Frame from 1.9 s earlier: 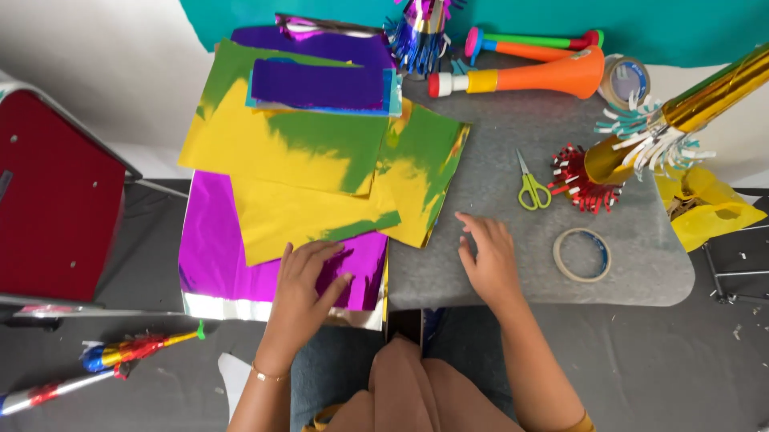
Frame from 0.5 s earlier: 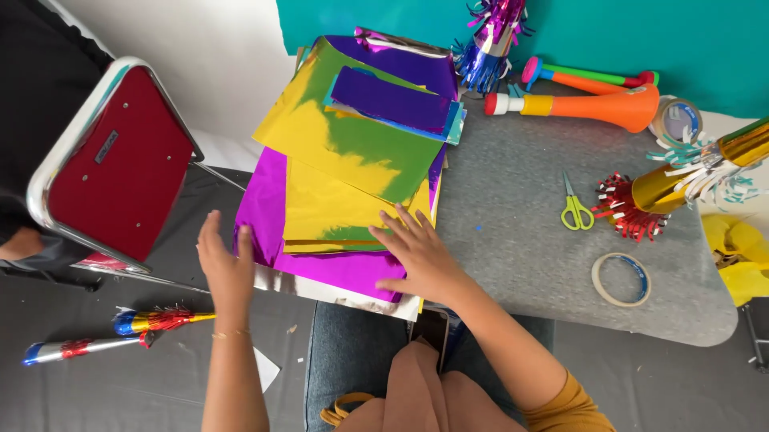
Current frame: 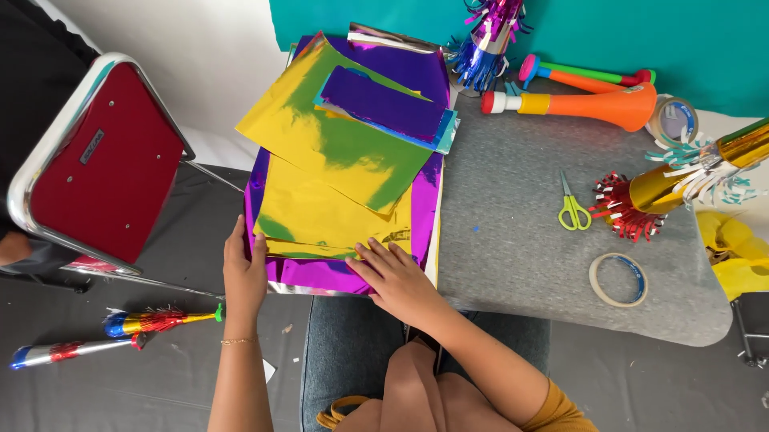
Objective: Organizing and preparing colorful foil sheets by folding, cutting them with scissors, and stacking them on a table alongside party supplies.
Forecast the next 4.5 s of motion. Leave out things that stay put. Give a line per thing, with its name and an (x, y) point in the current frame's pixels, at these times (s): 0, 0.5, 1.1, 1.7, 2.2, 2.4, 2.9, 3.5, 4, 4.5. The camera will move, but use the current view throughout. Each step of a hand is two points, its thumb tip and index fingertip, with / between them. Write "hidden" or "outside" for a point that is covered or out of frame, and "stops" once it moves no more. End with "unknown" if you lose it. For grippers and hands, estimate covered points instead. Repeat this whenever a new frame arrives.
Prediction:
stack of large purple foil sheets: (351, 170) (353, 175) (361, 159) (368, 165) stops
stack of gold foil sheets: (336, 214) (346, 201) stops
thin roll of tape: (618, 280) (618, 280) (618, 280) (618, 280) (618, 280) (621, 275) (641, 274) stops
gold foil party horn with fringe: (702, 168) (702, 168) (702, 168) (702, 168) (702, 168) (702, 168) (702, 168) (702, 168) (760, 128) (666, 156)
left hand: (259, 233)/(242, 218) (261, 189)/(246, 190) (274, 181)/(235, 161) (508, 318)/(512, 300) (539, 288)/(536, 248) (541, 290)/(529, 247) (537, 293)/(526, 251) (539, 294)/(527, 252) (541, 264)/(539, 241) (529, 243)/(538, 245)
right hand: (370, 293)/(347, 260) (418, 241)/(440, 208) (435, 223)/(452, 189) (471, 222)/(476, 225) (613, 310)/(615, 308) (605, 299)/(607, 295) (598, 298)/(604, 284) (651, 213)/(681, 212) (656, 181)/(688, 168) (579, 212)/(592, 195)

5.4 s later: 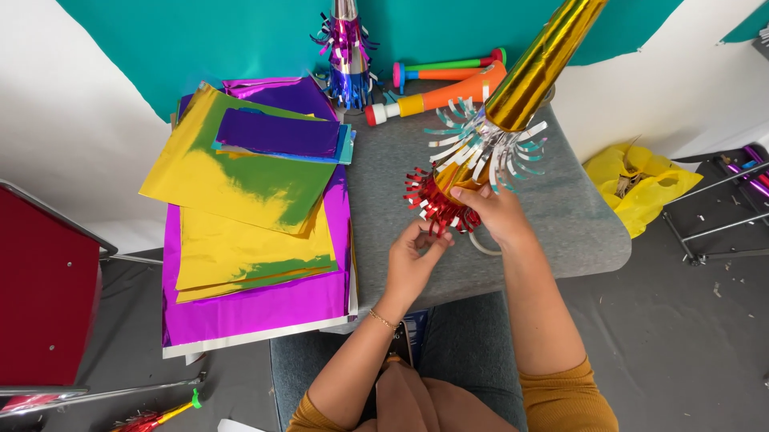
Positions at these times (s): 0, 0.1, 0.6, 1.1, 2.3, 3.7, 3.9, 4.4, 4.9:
thin roll of tape: (488, 238) (488, 238) (488, 238) (488, 238) (488, 238) (488, 238) (486, 221) (522, 217) (523, 213)
gold foil party horn with fringe: (502, 126) (508, 126) (489, 136) (457, 160) (457, 168) (575, 99) stops
left hand: (447, 237)/(441, 231) (444, 239)/(438, 235) (442, 251)/(392, 192) (455, 256)/(399, 179) (447, 257)/(382, 165) (463, 284)/(447, 244) stops
right hand: (456, 196)/(466, 168) (460, 194)/(467, 168) (466, 213)/(463, 191) (439, 233)/(446, 198) (431, 215)/(438, 188) (533, 166)/(572, 146) (465, 253)/(496, 200) (504, 231)/(549, 187) (473, 232)/(493, 194)

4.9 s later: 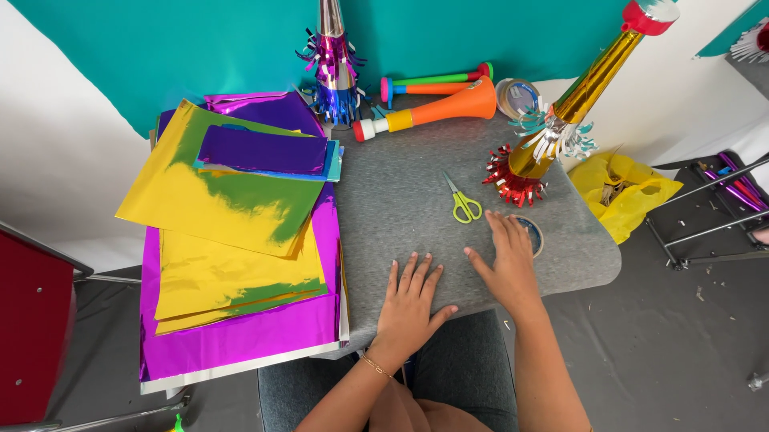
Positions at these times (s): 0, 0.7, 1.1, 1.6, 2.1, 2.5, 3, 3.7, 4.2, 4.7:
large orange plastic horn: (430, 113) (433, 110) (433, 105) (466, 65) (458, 63) (420, 67) stops
thin orange horn with blue and pink cap: (427, 89) (427, 89) (427, 89) (427, 89) (427, 89) (427, 89) (439, 95) (431, 55) (402, 81) (403, 86)
right hand: (467, 251)/(487, 212) (420, 148)/(418, 115) (438, 117)/(424, 100) (454, 69)/(464, 64) (444, 67)/(456, 63) (412, 83)/(419, 62) (453, 101)/(459, 87) (432, 81)/(435, 63) (433, 94)/(431, 80) (461, 83)/(459, 79)

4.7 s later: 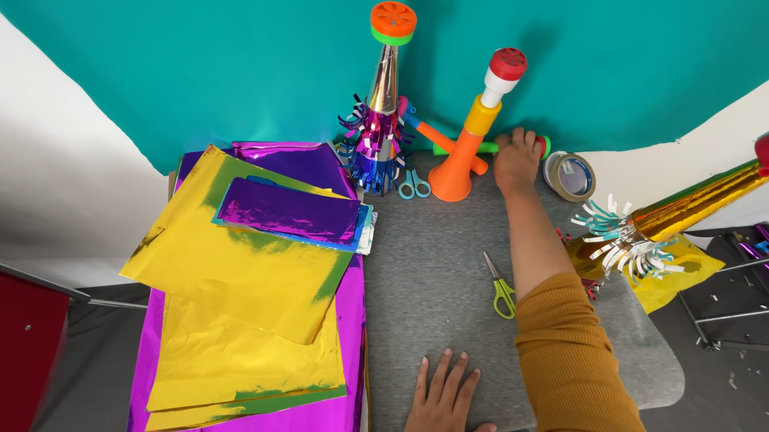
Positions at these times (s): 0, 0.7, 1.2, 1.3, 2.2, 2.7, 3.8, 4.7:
wide gold foil sheets: (236, 246) (236, 246) (236, 246) (236, 246) (236, 246) (236, 246) (220, 291) (241, 367)
thin green horn with red cap: (491, 148) (523, 141) (475, 122) (460, 130) (488, 177) stops
left hand: (500, 426)/(476, 372) (499, 423)/(477, 370) (498, 422)/(477, 370) (499, 422)/(477, 370) (492, 431)/(488, 385) (296, 380)/(290, 353) (322, 387)/(295, 344) (308, 414)/(290, 399)
right hand: (504, 148)/(502, 143) (529, 133)/(536, 126) (478, 141)/(477, 122) (473, 148)/(470, 136) (452, 272)/(448, 250) (362, 330)/(355, 313) (322, 269)/(301, 238) (348, 418)/(325, 402)

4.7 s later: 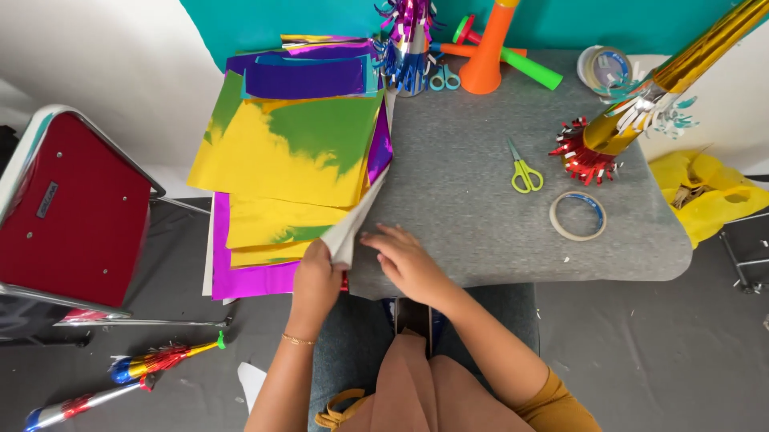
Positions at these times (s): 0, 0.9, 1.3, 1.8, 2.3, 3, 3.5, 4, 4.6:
stack of large purple foil sheets: (300, 168) (305, 195) (306, 188) (303, 175) (304, 188) (303, 173) (302, 169) (288, 167) (286, 164)
wide gold foil sheets: (288, 142) (288, 142) (288, 142) (288, 142) (288, 142) (288, 142) (288, 142) (302, 177) (282, 184)
stack of gold foil sheets: (288, 223) (306, 240) (310, 250) (315, 248) (317, 253) (320, 263) (318, 259) (301, 267) (300, 266)
thin roll of tape: (578, 216) (578, 216) (578, 216) (578, 216) (578, 216) (543, 215) (485, 190) stops
left hand: (345, 267)/(331, 252) (350, 264)/(362, 245) (350, 274)/(355, 256) (351, 278)/(357, 253) (352, 282)/(358, 248) (354, 283)/(369, 259) (346, 272)/(366, 257) (322, 275)/(340, 266) (337, 292)/(324, 253)
right hand: (378, 256)/(360, 240) (424, 248)/(415, 241) (422, 248)/(415, 242) (424, 339)/(419, 329) (427, 315)/(423, 309) (520, 238)/(528, 212) (387, 215)/(402, 194) (390, 200)/(383, 191) (379, 170)/(376, 168)

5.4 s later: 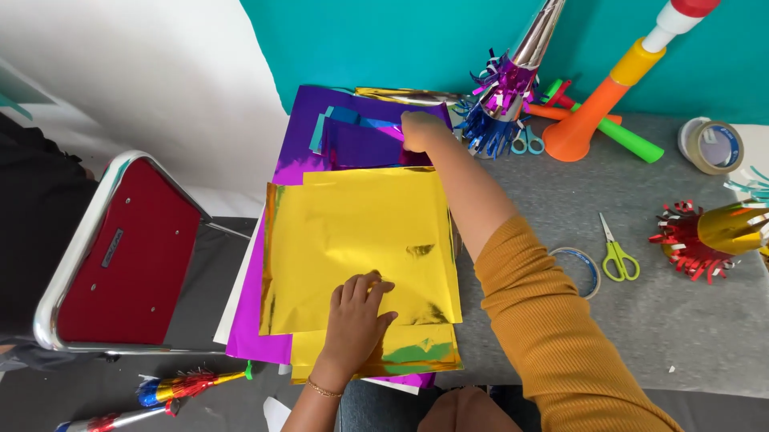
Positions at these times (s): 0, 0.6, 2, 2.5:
wide gold foil sheets: (358, 250) (351, 248) (370, 250) (405, 271)
bundle of small purple and blue foil strips: (367, 142) (516, 202) (504, 230) (521, 242)
thin roll of tape: (572, 274) (572, 274) (572, 274) (623, 236)
left hand: (394, 314)/(388, 286) (480, 226)/(445, 184) (310, 170)/(267, 176) (475, 292)/(454, 246)
right hand: (411, 145)/(408, 135) (507, 236)/(514, 216) (497, 214)/(524, 184) (608, 261)/(610, 259)

